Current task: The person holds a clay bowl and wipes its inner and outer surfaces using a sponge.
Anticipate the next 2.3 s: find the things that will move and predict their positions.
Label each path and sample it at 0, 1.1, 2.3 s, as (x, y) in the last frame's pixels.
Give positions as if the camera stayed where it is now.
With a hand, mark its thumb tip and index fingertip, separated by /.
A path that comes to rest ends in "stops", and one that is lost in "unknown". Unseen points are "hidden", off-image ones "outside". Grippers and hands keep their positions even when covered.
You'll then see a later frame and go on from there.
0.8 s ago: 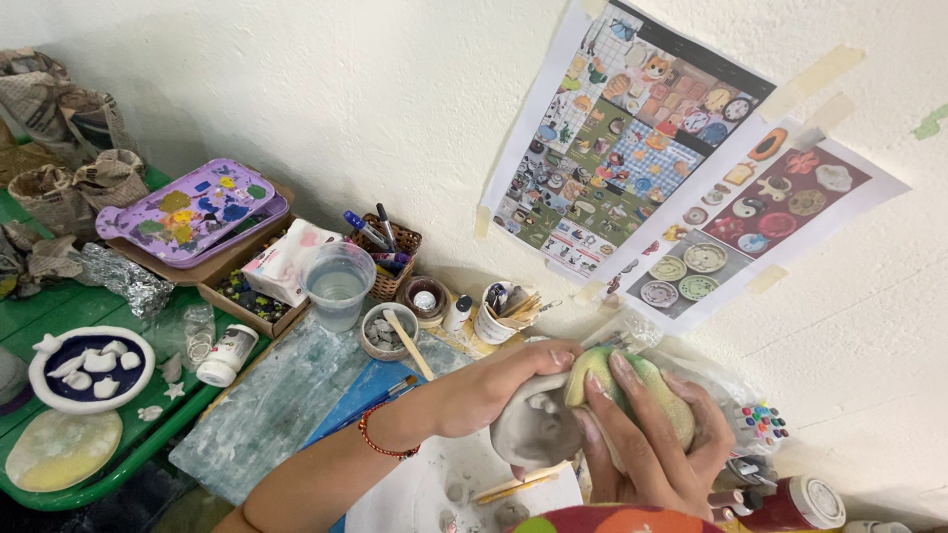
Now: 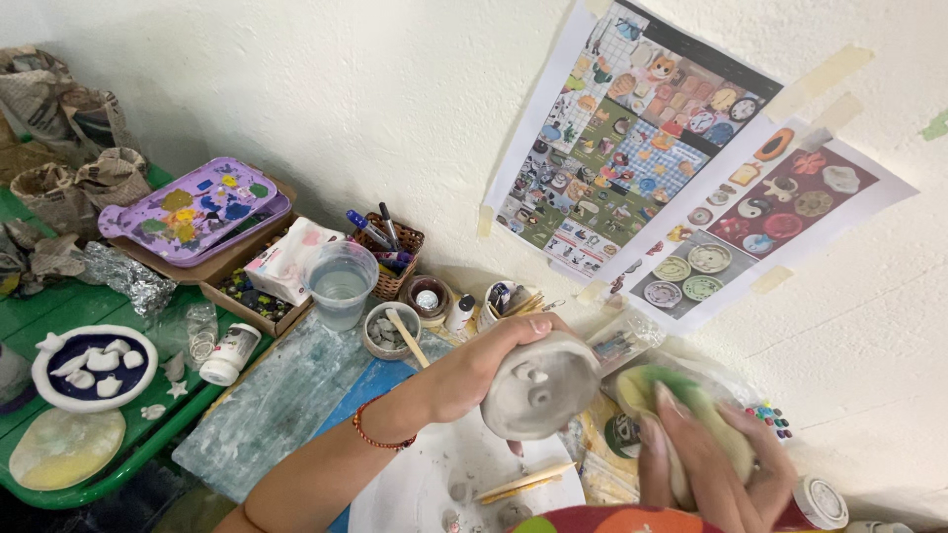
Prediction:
gray clay bowl: (541, 386) (568, 382) (556, 377)
yellow and green sponge: (684, 426) (640, 405) (639, 399)
left hand: (537, 322)/(580, 357) (555, 355)/(591, 333) (536, 322)/(592, 329)
right hand: (643, 420)/(656, 404) (590, 396)/(612, 372) (596, 398)/(616, 367)

